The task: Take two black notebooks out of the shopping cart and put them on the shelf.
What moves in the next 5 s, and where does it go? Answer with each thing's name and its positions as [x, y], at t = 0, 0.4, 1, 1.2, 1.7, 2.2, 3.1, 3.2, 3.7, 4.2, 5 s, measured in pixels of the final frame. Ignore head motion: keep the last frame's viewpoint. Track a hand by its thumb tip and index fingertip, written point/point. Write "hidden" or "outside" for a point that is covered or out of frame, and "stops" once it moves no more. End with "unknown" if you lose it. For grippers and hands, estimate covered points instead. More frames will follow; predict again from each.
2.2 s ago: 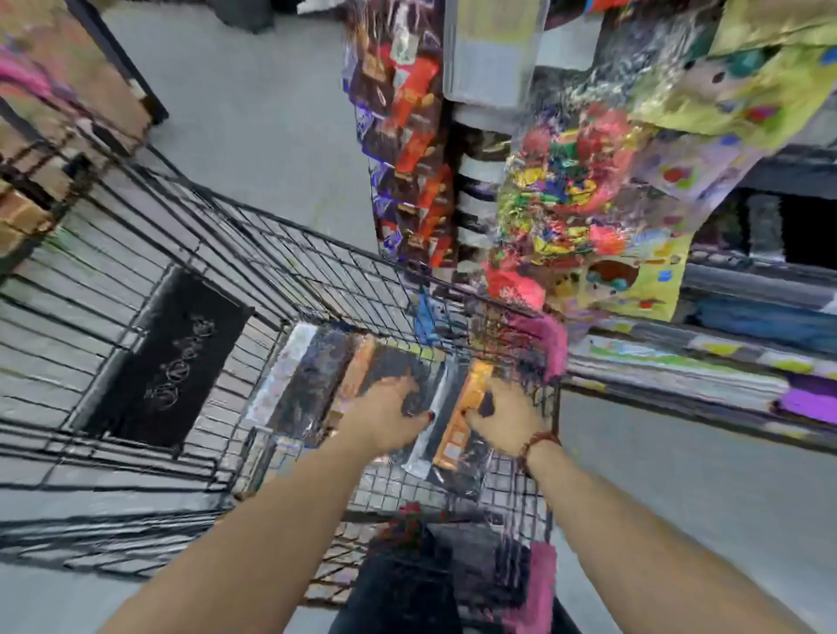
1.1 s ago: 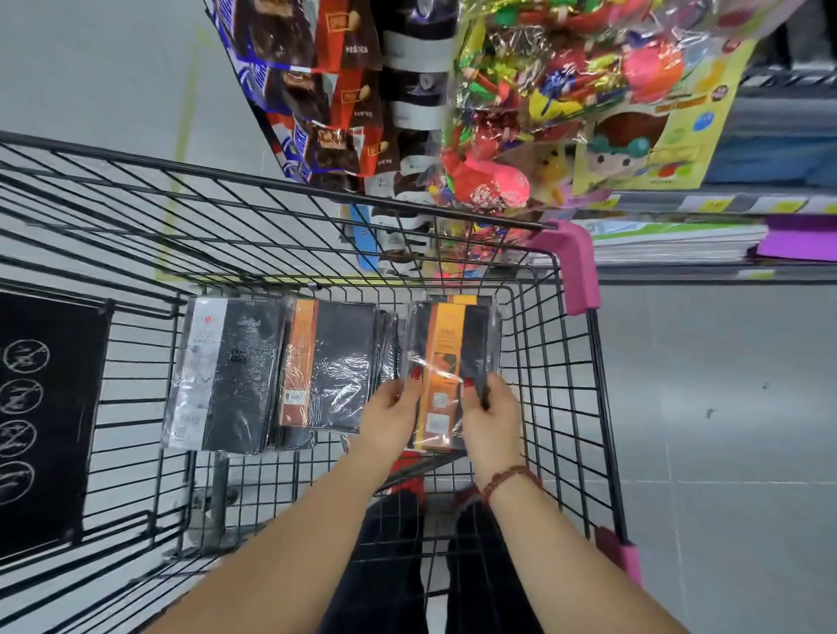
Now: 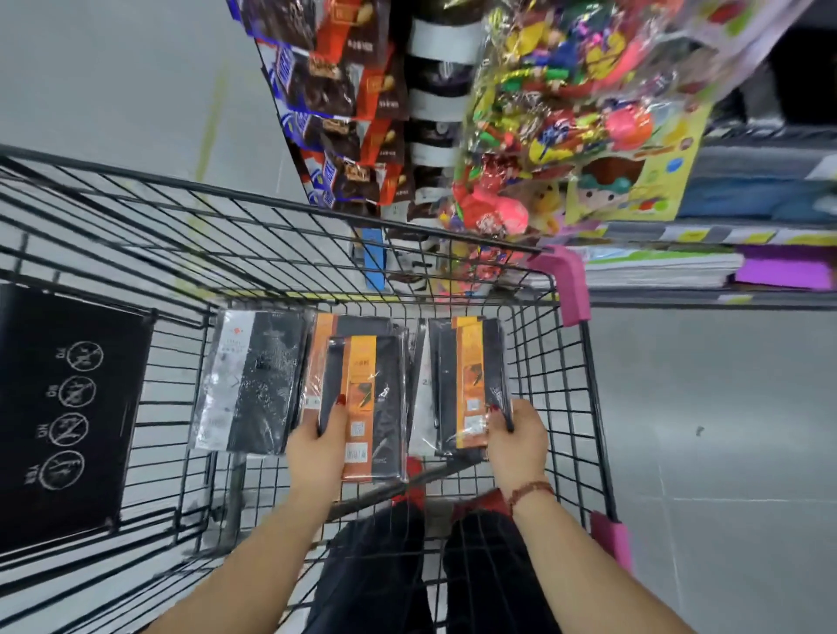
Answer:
small black notebook with yellow-orange band: [364, 407] [403, 396] outside outside outside outside outside outside outside outside outside
small black notebook with yellow-orange band: [471, 382] [602, 398] outside outside outside outside outside outside outside outside outside
left hand: [344, 396]/[346, 429] [373, 381]/[380, 393] outside outside outside outside outside outside outside outside outside
right hand: [498, 411]/[493, 411] [622, 441]/[619, 440] outside outside outside outside outside outside outside outside outside

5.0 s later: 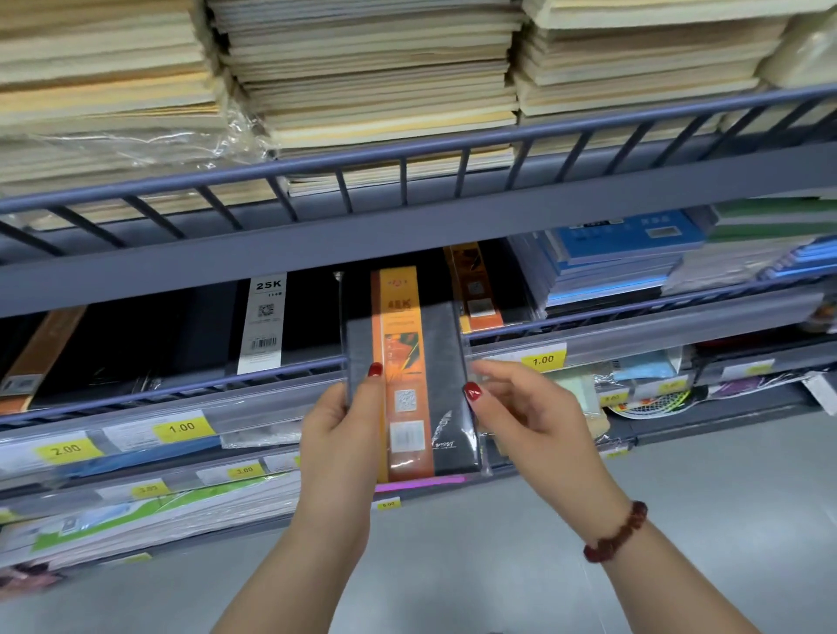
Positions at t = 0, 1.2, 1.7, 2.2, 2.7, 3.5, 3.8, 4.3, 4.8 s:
small black notebook with yellow-orange band: [408, 370] [461, 299] [459, 303] [469, 270] stops
left hand: [382, 364]/[387, 406] [460, 322]/[439, 285] [454, 345]/[442, 301] outside unknown
right hand: [465, 391]/[465, 367] [507, 330]/[502, 301] [506, 353]/[506, 307] [206, 543]/[218, 431] unknown

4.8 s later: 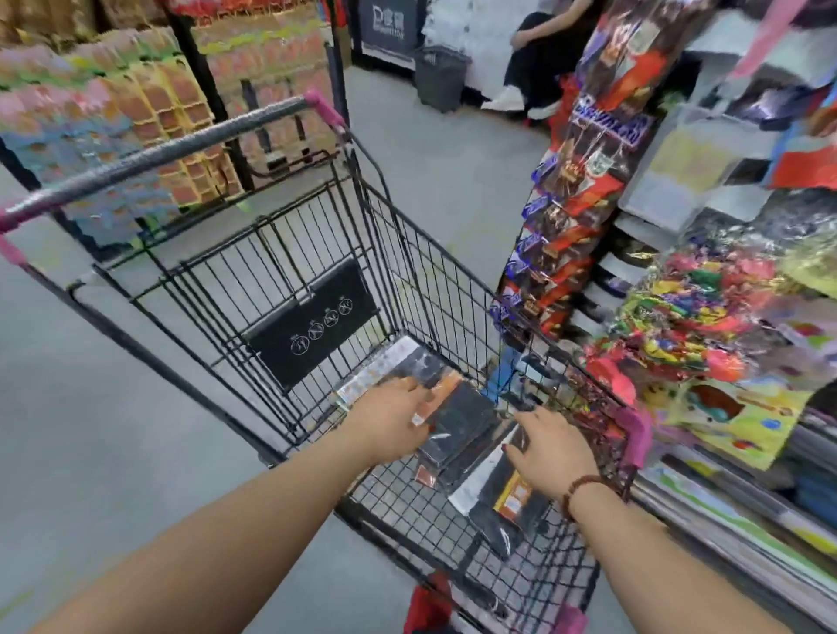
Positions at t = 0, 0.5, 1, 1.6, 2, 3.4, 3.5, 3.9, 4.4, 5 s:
small black notebook with yellow-orange band: [515, 494] [515, 494] [515, 494] [539, 478] [501, 447] [442, 423] [442, 421] [441, 393] [567, 476] outside
large black notebook with white 25K band: [497, 503] [497, 503] [497, 503] [497, 503] [497, 503] [507, 481] [507, 478] [522, 473] outside hidden
left hand: [428, 420]/[432, 393] [468, 425]/[472, 411] [462, 439]/[472, 421] [461, 444]/[471, 425] [483, 434]/[481, 435] [437, 406]/[424, 420] [437, 404]/[422, 416] [438, 370]/[423, 388] [566, 445]/[557, 460] outside
right hand: [504, 439]/[510, 409] [528, 466]/[532, 459] [501, 473]/[536, 488] [520, 482]/[552, 504] [497, 458]/[508, 461] [525, 501]/[535, 504] [530, 497]/[528, 498] [555, 502]/[569, 489] outside unknown

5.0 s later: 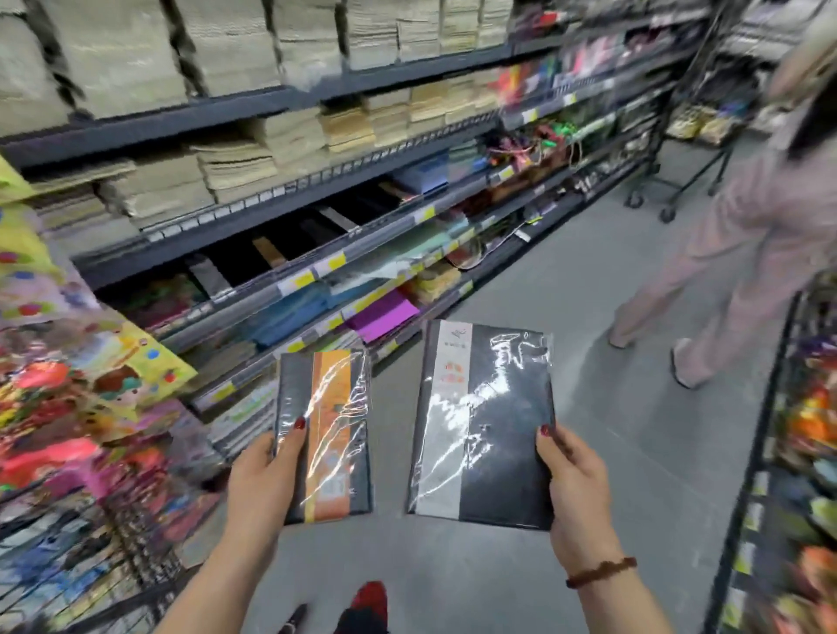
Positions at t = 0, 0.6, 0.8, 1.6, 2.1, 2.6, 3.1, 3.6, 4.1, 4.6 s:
small black notebook with yellow-orange band: [324, 435] [352, 271] [358, 252] [408, 204] [391, 205] [378, 221] [373, 233] [367, 232] [372, 232] [387, 207]
large black notebook with white 25K band: [483, 425] [450, 276] [444, 254] [448, 205] [424, 207] [390, 215] [380, 212] [362, 206] stops
left hand: [298, 421]/[301, 453] [336, 270]/[345, 291] [341, 256]/[351, 272] [383, 223]/[392, 232] [370, 226]/[377, 238] [360, 246]/[367, 253] [353, 257]/[360, 260] [346, 255]/[353, 260] [352, 257]/[357, 261] [365, 230]/[375, 238]
right hand: [534, 433]/[521, 423] [486, 280]/[475, 279] [474, 255]/[465, 254] [464, 201]/[457, 202] [440, 200]/[434, 201] [401, 207]/[397, 206] [397, 234]/[387, 210] [372, 222]/[360, 206] [375, 228]/[362, 215] [390, 222]/[381, 215]

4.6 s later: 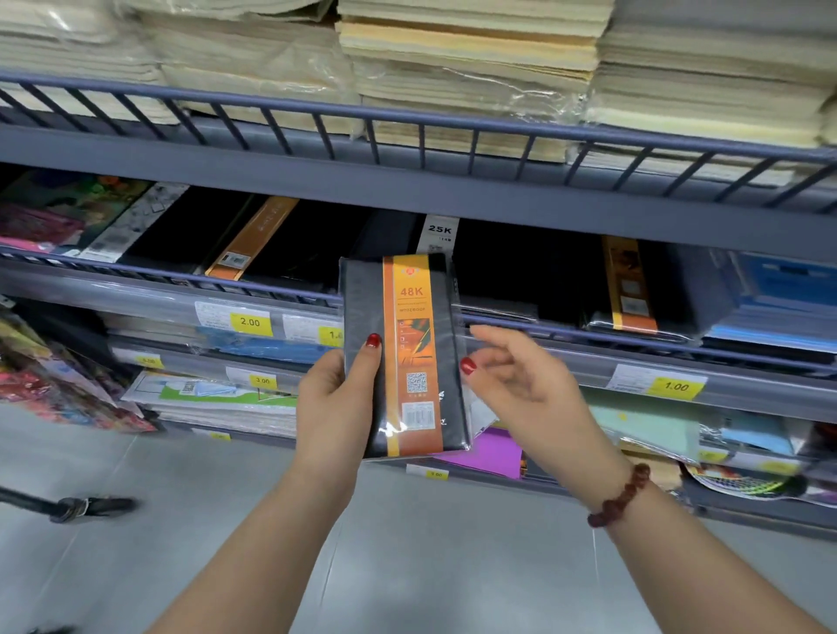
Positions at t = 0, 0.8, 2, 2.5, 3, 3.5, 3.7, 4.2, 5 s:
small black notebook with yellow-orange band: [405, 354] [680, 299] [714, 285] outside hidden hidden hidden hidden hidden
left hand: [376, 338]/[382, 376] [619, 355]/[594, 293] [596, 335]/[586, 287] [233, 386]/[227, 299] unknown
right hand: [463, 370]/[465, 328] [648, 353]/[686, 302] [687, 328]/[687, 298] [362, 381]/[362, 258] unknown

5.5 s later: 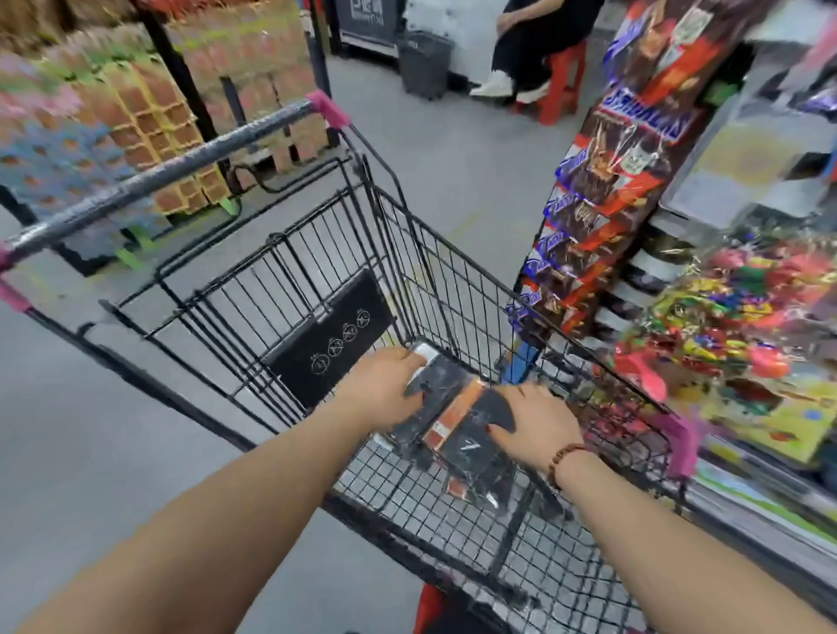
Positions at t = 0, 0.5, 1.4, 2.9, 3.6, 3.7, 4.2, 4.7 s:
black notebook with orange edge band: [471, 431] [471, 431] [474, 430] [420, 403] [418, 402] [416, 400] [462, 395] [662, 547]
black notebook with orange edge band: hidden hidden hidden [478, 438] [496, 459] [501, 458] [562, 467] outside
left hand: [420, 389]/[422, 361] [438, 394]/[446, 373] [420, 428]/[428, 402] [404, 396]/[391, 406] [402, 384]/[388, 399] [403, 382]/[387, 398] [443, 366]/[427, 387] [639, 513]/[607, 521]
right hand: [485, 419]/[496, 388] [489, 418]/[508, 406] [466, 444]/[488, 459] [456, 445]/[492, 463] [499, 484]/[522, 483] [511, 480]/[529, 472] [575, 518]/[601, 496] outside

